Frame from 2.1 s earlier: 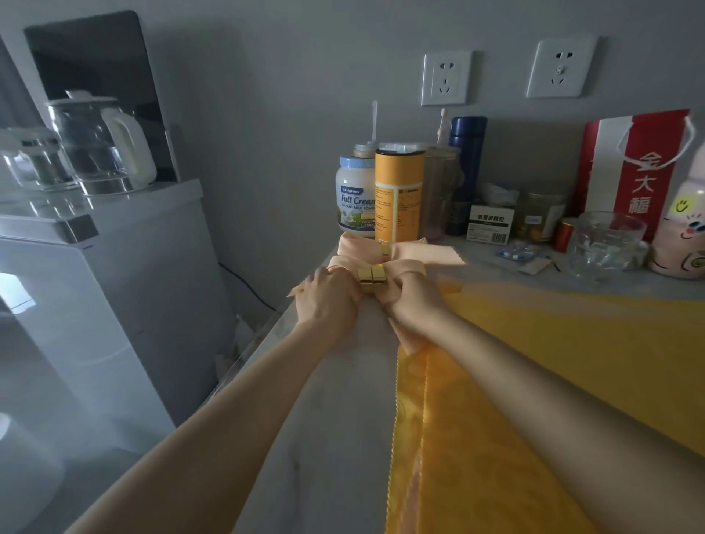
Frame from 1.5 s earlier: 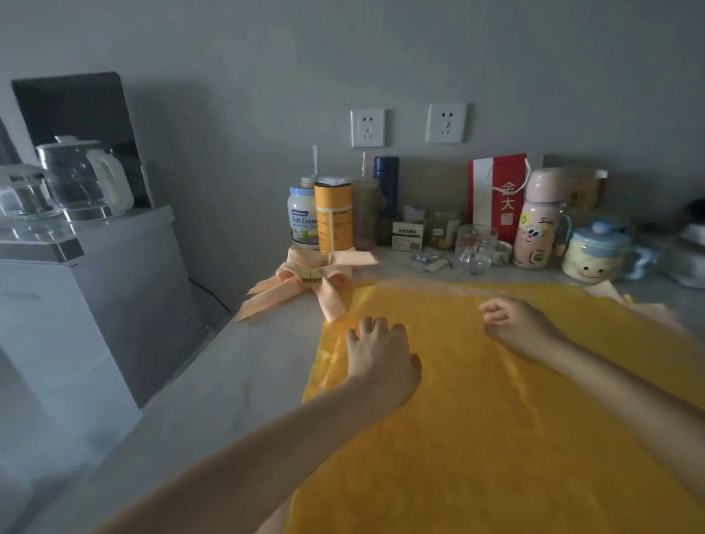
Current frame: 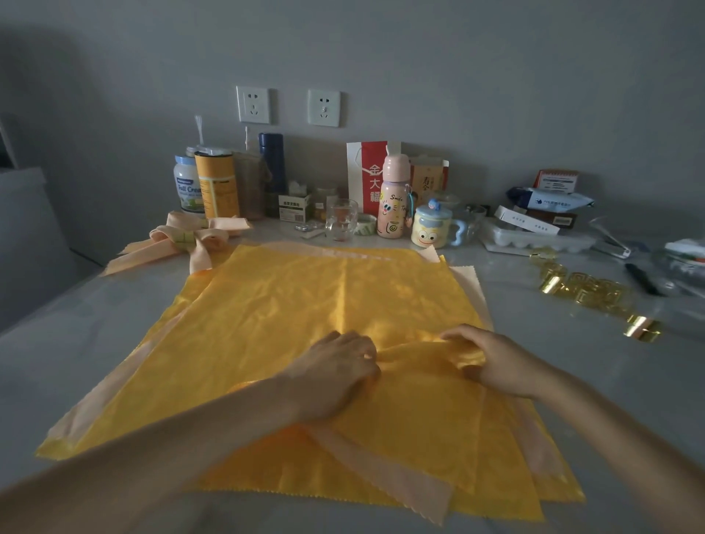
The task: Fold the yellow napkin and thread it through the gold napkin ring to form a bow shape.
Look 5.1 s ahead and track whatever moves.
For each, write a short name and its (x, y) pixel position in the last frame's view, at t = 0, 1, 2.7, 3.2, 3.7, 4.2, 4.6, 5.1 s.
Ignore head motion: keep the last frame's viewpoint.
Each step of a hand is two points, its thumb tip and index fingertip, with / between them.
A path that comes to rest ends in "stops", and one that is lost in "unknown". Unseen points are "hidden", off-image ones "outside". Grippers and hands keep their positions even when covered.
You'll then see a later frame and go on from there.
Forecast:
yellow satin napkin: (319, 341) (322, 332) (281, 349) (285, 348) (318, 381) (340, 372) (320, 378) (300, 354)
left hand: (378, 368)/(389, 368) (420, 439)/(422, 415) (242, 257)/(256, 260) (208, 271)/(225, 273) (233, 295)/(255, 286) (308, 265)/(312, 276) (317, 280)/(298, 274) (276, 270)/(264, 266)
right hand: (459, 369)/(435, 336) (455, 346)/(454, 339) (376, 391)/(362, 349) (353, 373)/(355, 345) (423, 404)/(412, 396) (420, 313)/(429, 326) (427, 331)/(415, 332) (452, 373)/(445, 363)

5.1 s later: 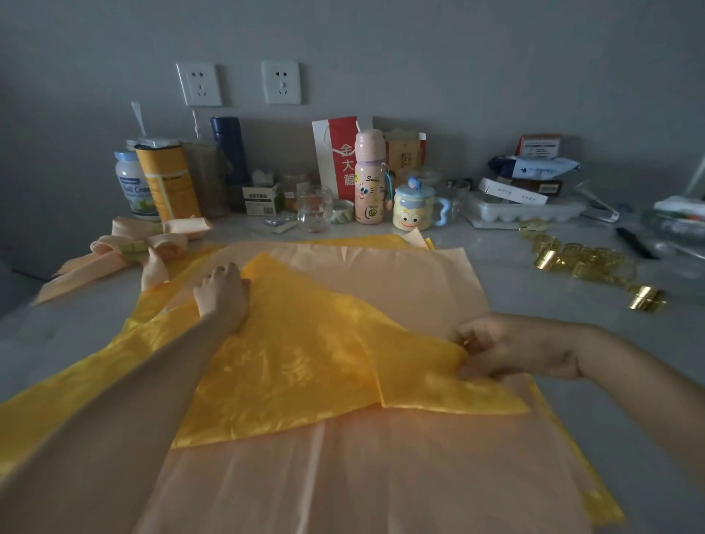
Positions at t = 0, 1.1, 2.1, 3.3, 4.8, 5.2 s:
yellow satin napkin: (286, 358) (285, 371) (201, 354) (270, 366) (266, 383) (260, 384)
left hand: (244, 276)/(230, 273) (255, 269)/(239, 283) (68, 417)/(102, 366) (209, 340)/(209, 312) (228, 291)/(240, 293) (245, 293)/(243, 290)
right hand: (456, 385)/(446, 373) (322, 296)/(341, 297) (198, 396)/(218, 342) (338, 327)/(351, 296) (310, 289)/(294, 290) (258, 295)/(256, 291)

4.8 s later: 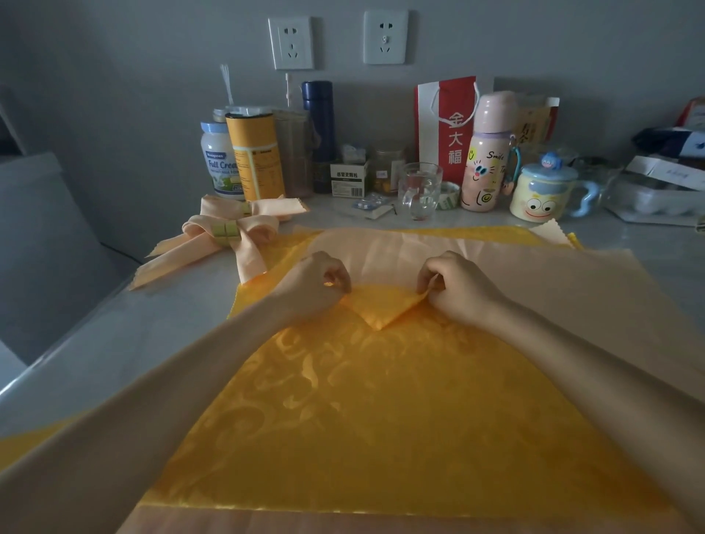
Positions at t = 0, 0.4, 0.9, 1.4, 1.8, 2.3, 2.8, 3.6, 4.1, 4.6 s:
yellow satin napkin: (386, 407) (379, 408) (386, 410) (385, 414) (387, 416) (391, 411) (387, 414) (399, 409) (399, 410) (399, 418)
left hand: (336, 288)/(353, 292) (355, 292)/(352, 288) (356, 280)/(356, 275) (384, 286)/(368, 297) (383, 317)/(373, 298) (381, 312)/(378, 300) (383, 314)/(378, 312) (387, 336)/(377, 308) (382, 328)/(377, 306) (385, 344)/(369, 350)
right hand: (436, 292)/(418, 293) (380, 297)/(371, 290) (404, 292)/(404, 281) (414, 305)/(405, 305) (395, 304)/(382, 292) (405, 314)/(393, 302) (412, 325)/(403, 319) (434, 309)/(432, 295) (431, 325)/(425, 318) (411, 322)/(400, 320)

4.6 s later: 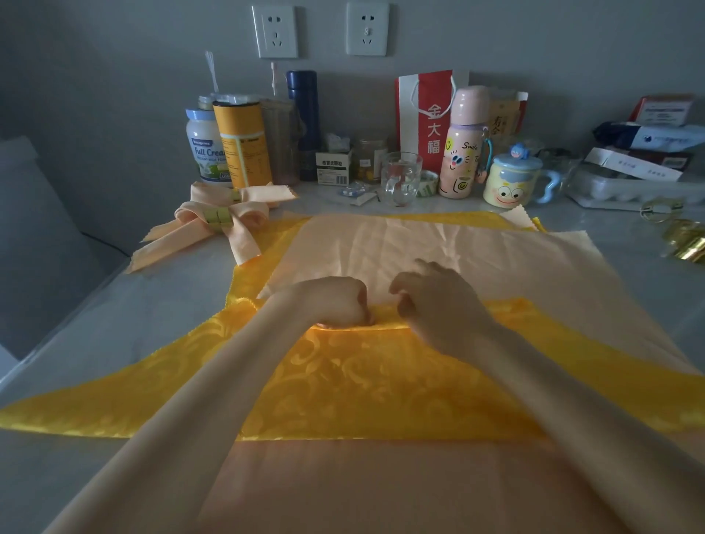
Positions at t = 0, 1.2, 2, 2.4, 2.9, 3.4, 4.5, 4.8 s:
yellow satin napkin: (386, 377) (389, 366) (375, 378) (394, 374) (410, 391) (396, 389) (402, 404) (401, 402)
left hand: (372, 314)/(358, 320) (376, 300)/(364, 289) (381, 326)/(359, 329) (369, 333)/(365, 315) (397, 357)/(388, 348) (386, 352)/(388, 333) (395, 383)/(369, 389) (400, 358)/(387, 357)
right hand: (395, 293)/(385, 293) (426, 313)/(420, 307) (376, 349)/(382, 299) (430, 331)/(420, 314) (454, 376)/(434, 365) (403, 362)/(395, 331) (407, 365)/(417, 364) (411, 380)/(397, 357)

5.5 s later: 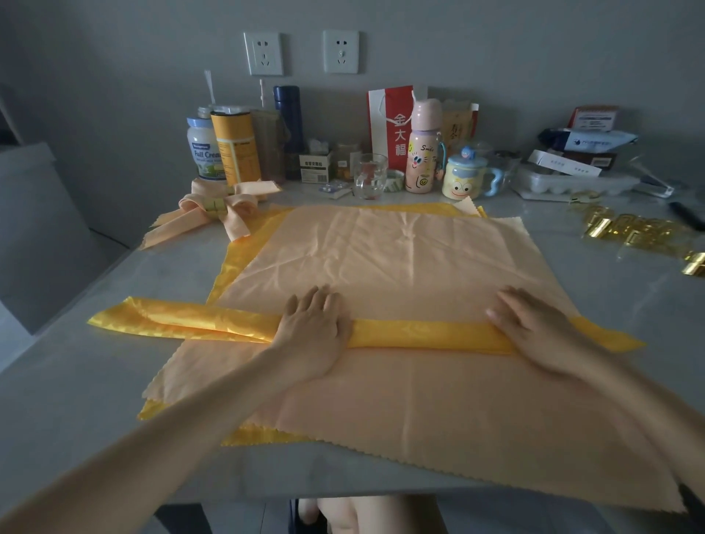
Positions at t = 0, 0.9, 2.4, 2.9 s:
yellow satin napkin: (380, 334) (413, 328) (430, 304) (412, 302)
left hand: (347, 307)/(341, 294) (384, 322)/(379, 312) (432, 294)/(437, 280) (384, 291)/(381, 284)
right hand: (487, 310)/(493, 287) (497, 313)/(502, 308) (454, 278)/(444, 275) (433, 303)/(415, 281)

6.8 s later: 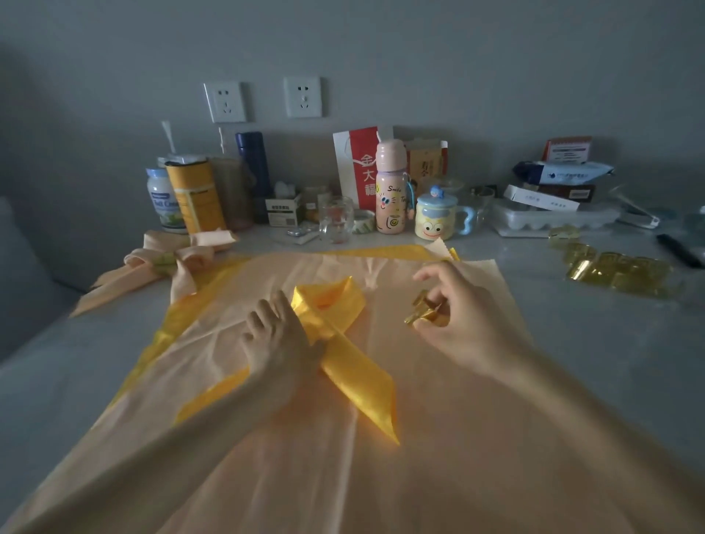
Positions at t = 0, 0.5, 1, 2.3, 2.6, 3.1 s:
yellow satin napkin: (327, 328) (307, 332) (308, 344) (304, 345) (305, 342) (310, 327)
gold napkin ring: (427, 312) (401, 356) (416, 387) (381, 373) (377, 371) hidden
left hand: (322, 336)/(280, 291) (367, 394)/(380, 342) (373, 416)/(386, 358) (361, 372)/(375, 334) (381, 382)/(388, 331) unknown
right hand: (412, 321)/(411, 282) (396, 341)/(385, 348) (397, 372)/(426, 390) (379, 378)/(383, 381) (378, 360)/(388, 378) (390, 364)/(406, 386)

